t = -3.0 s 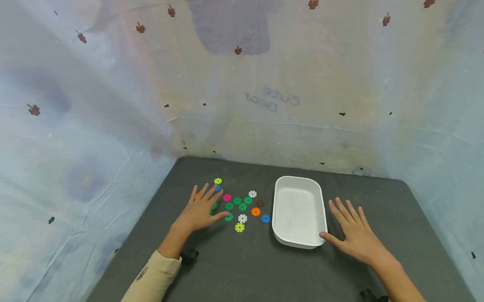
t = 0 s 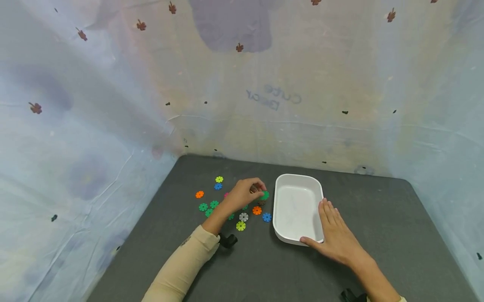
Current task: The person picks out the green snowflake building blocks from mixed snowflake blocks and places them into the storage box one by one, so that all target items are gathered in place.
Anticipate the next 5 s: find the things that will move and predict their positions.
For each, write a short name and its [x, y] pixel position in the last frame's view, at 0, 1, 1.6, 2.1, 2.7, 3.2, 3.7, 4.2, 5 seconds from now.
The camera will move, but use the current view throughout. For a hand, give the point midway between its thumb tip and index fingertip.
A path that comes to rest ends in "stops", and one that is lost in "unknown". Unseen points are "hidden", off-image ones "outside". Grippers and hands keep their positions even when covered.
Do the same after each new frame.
green snowflake block: [265, 195] [300, 217] [305, 227] stops
left hand: [262, 194] [297, 215] [302, 225] [303, 225] [281, 201] [253, 202] [241, 207] [241, 208] [246, 206]

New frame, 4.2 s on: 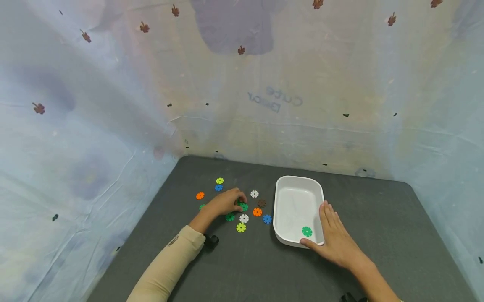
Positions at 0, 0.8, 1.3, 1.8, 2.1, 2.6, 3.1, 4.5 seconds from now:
green snowflake block: [244, 206] [249, 207] [268, 200] [289, 204] [297, 209] [305, 216] [306, 219] [306, 220]
left hand: [242, 209] [247, 207] [265, 199] [285, 203] [294, 208] [301, 214] [302, 217] [264, 193]

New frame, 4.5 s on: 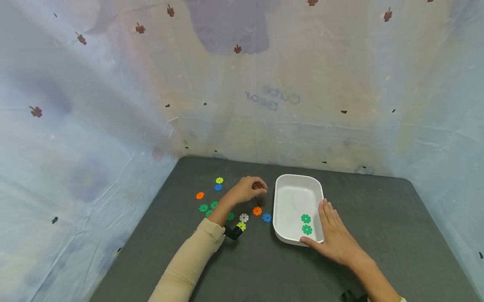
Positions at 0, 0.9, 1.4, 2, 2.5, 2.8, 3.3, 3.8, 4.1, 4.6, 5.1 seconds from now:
green snowflake block: [239, 199] [239, 199] [239, 199] [244, 200] [256, 195] [268, 196] [288, 199] [297, 203] [300, 203] [303, 206] [305, 208]
left hand: [264, 192] [237, 200] [237, 201] [241, 200] [253, 195] [264, 195] [285, 198] [294, 201] [297, 202] [301, 205] [303, 207]

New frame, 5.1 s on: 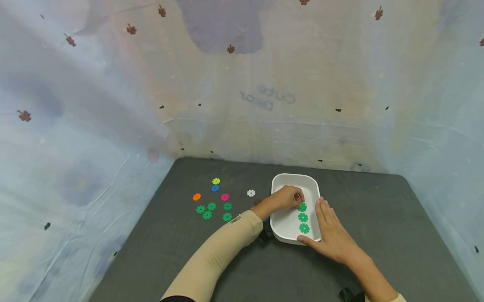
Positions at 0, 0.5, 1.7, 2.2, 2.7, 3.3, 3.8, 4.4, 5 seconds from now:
green snowflake block: [227, 206] [227, 206] [227, 206] [227, 206] [227, 205] [233, 204] [252, 195] [275, 190] [291, 193]
left hand: [300, 206] [298, 198] [227, 204] [224, 207] [224, 207] [230, 203] [248, 194] [272, 188] [288, 191]

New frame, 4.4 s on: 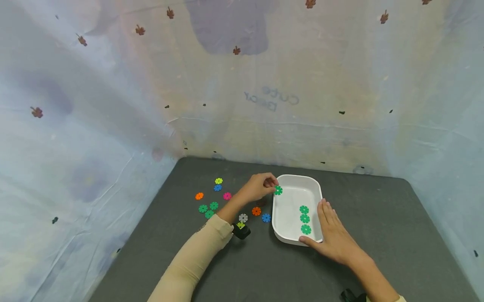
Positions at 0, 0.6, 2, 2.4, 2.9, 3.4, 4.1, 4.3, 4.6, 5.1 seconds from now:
green snowflake block: [278, 190] [294, 193] [303, 200] stops
green snowflake block: [229, 216] [229, 216] [229, 216] [229, 216] [229, 216] [229, 216] [229, 216] [230, 216] [230, 217] [239, 216]
left hand: [274, 189] [291, 192] [300, 197] [296, 190] [266, 189] [239, 203] [227, 217] [228, 218] [228, 218] [236, 216]

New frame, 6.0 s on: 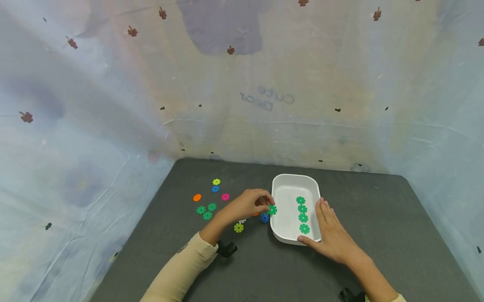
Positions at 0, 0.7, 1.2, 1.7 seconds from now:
green snowflake block: [272, 210] [290, 224] [293, 228] [293, 229]
left hand: [269, 209] [289, 222] [293, 226] [293, 227]

